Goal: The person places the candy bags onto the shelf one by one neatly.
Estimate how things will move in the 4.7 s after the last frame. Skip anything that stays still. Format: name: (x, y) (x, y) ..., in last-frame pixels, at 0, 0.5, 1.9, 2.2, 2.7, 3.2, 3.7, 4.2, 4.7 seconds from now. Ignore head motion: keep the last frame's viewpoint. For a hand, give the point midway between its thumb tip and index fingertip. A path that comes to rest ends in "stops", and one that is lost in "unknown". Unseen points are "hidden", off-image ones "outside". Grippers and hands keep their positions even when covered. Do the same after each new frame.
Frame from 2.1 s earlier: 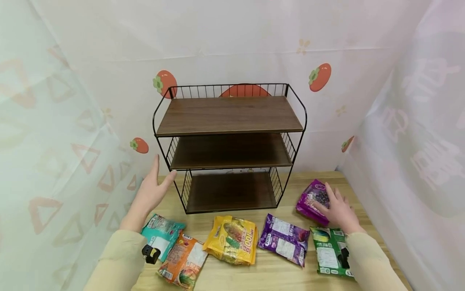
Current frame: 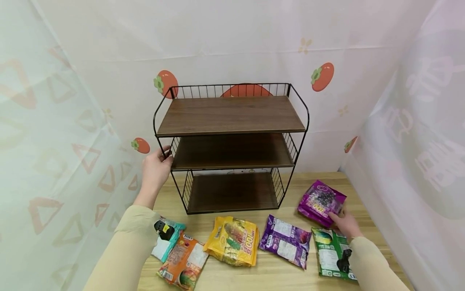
magenta blackcurrant candy bag: (322, 203) (322, 202) (321, 201) (321, 200) (321, 200) (322, 198) (327, 195) (328, 192) (328, 191)

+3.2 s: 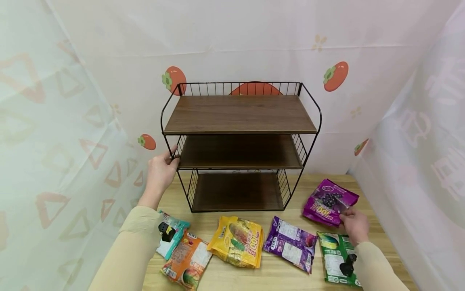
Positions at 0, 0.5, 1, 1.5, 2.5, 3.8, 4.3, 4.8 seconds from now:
magenta blackcurrant candy bag: (331, 202) (336, 199) (338, 196) (338, 195) (339, 192) (315, 229) (319, 231) (322, 231)
right hand: (340, 217) (347, 214) (350, 212) (351, 212) (354, 210) (331, 218) (340, 222) (345, 230)

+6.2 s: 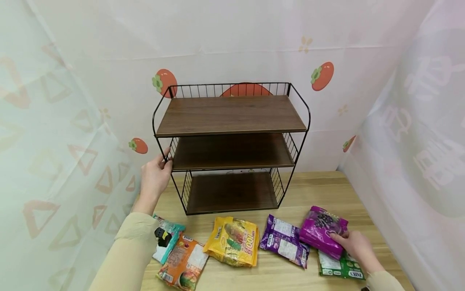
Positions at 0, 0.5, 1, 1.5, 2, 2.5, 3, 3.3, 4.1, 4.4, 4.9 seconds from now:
magenta blackcurrant candy bag: (323, 231) (322, 230) (321, 226) (319, 213) (314, 208) (311, 208) (315, 204) (317, 202) (321, 194) (318, 193) (310, 190)
right hand: (334, 242) (335, 237) (335, 226) (334, 214) (328, 209) (327, 209) (334, 207) (339, 206) (349, 201) (348, 201) (339, 197)

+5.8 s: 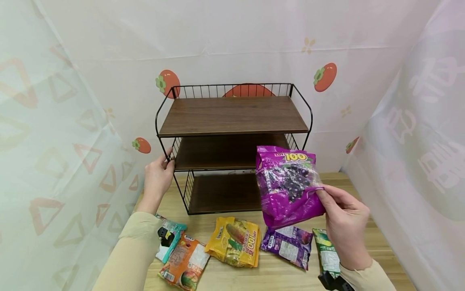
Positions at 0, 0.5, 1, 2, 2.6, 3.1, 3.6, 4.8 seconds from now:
magenta blackcurrant candy bag: (288, 185) (276, 179) (265, 176) (253, 152) (239, 142) (232, 139) (226, 133) (215, 127)
right hand: (318, 188) (305, 180) (294, 175) (284, 149) (266, 135) (254, 130) (246, 121) (231, 112)

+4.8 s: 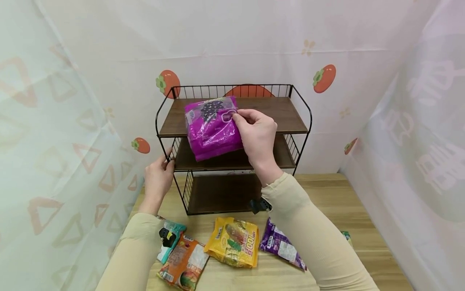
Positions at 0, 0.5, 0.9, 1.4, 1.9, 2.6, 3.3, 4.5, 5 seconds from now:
magenta blackcurrant candy bag: (214, 127) (212, 123) (209, 117) (207, 118) (208, 118) (207, 117) (196, 113) (186, 107) (186, 108)
right hand: (230, 112) (229, 109) (228, 104) (218, 114) (221, 128) (221, 128) (209, 123) (201, 115) (204, 119)

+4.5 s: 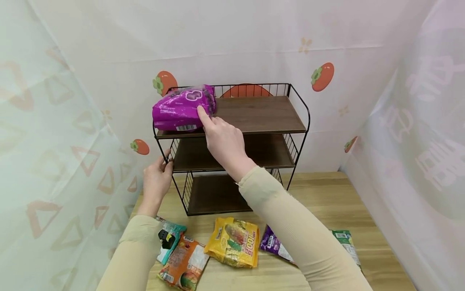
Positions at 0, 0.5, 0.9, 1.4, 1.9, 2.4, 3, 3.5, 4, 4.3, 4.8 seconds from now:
left hand: (166, 155) (166, 155) (166, 155) (166, 155) (166, 155) (166, 155) (166, 155) (166, 155) (165, 161) (167, 175) (204, 218)
right hand: (198, 116) (201, 120) (230, 129) (250, 140) (275, 147) (297, 156) (292, 151) stops

